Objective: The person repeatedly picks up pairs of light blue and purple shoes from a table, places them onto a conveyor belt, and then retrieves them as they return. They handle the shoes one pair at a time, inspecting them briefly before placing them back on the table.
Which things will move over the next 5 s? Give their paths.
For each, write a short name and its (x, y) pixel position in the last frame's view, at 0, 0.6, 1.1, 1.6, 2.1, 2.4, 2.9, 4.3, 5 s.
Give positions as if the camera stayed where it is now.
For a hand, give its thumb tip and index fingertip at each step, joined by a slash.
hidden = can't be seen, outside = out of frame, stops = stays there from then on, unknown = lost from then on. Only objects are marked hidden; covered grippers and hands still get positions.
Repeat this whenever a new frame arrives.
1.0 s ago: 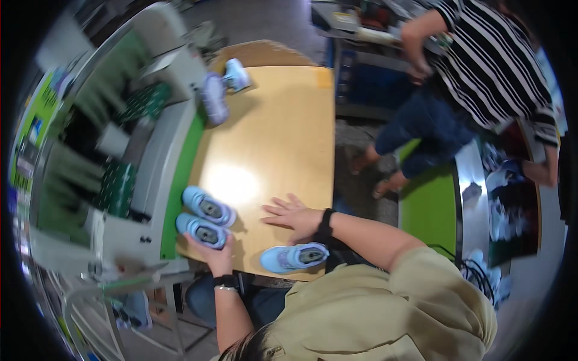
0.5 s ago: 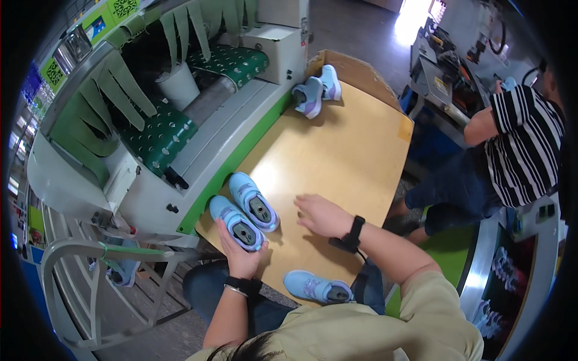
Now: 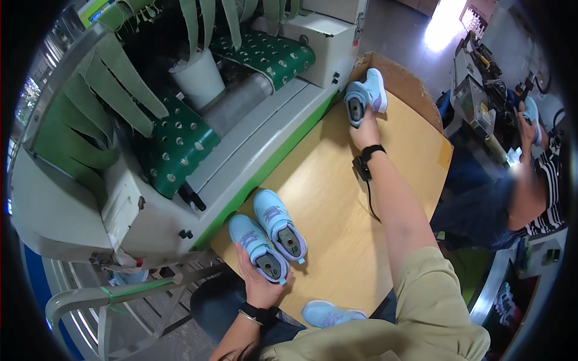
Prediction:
light blue and purple shoe: (258, 249) (242, 240) (242, 240) (242, 240) (258, 249) (257, 249) (256, 247) (255, 245) (149, 112)
light blue and purple shoe: (280, 226) (280, 226) (285, 214) (166, 130) (150, 126) (150, 126) (150, 126) hidden hidden
light blue and purple shoe: (357, 102) (328, 203) (332, 200) (256, 49) (245, 58) (245, 58) hidden hidden hidden
light blue and purple shoe: (376, 89) (376, 89) (376, 89) (376, 89) (376, 89) (376, 89) hidden (350, 217) (247, 40)
light blue and purple shoe: hidden hidden hidden (359, 138) (359, 138) (353, 211) (354, 290) (348, 276) (348, 276)
left hand: (289, 275)/(243, 249) (305, 248)/(270, 216) (289, 223)/(259, 198) (164, 109)/(130, 101) (274, 245)/(242, 221) (281, 262)/(237, 240) (284, 259)/(240, 237) (283, 259)/(238, 238) (184, 127)/(133, 122)
right hand: (355, 124)/(366, 104) (330, 230)/(341, 197) (335, 209)/(344, 179) (264, 77)/(282, 43) (334, 209)/(338, 162) (368, 223)/(365, 195) (342, 269)/(334, 257) (361, 228)/(366, 205) (260, 68)/(264, 28)

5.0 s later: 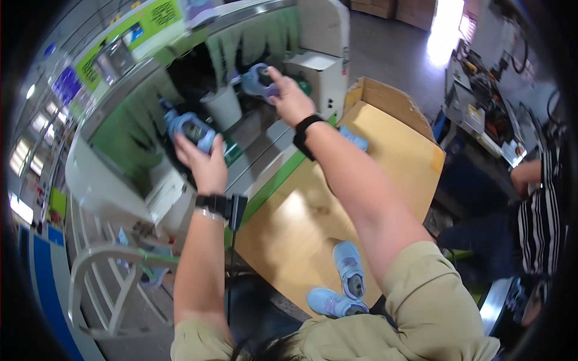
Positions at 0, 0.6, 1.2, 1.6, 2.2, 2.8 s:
light blue and purple shoe: (259, 81) (249, 90) (249, 90) (249, 90) (249, 90) hidden
light blue and purple shoe: (350, 269) (350, 269) (350, 269) (350, 269) (340, 283) (350, 276)
light blue and purple shoe: (353, 139) (313, 199) (336, 210) (373, 255) (381, 259) (381, 259)
left hand: (215, 143)/(175, 137) (292, 262)/(269, 242) (292, 256)/(270, 234) unknown
right hand: (270, 101)/(271, 69) (296, 184)/(298, 188) (340, 206)/(341, 183) (373, 262)/(384, 240) (348, 311)/(339, 286) (352, 275)/(362, 250)

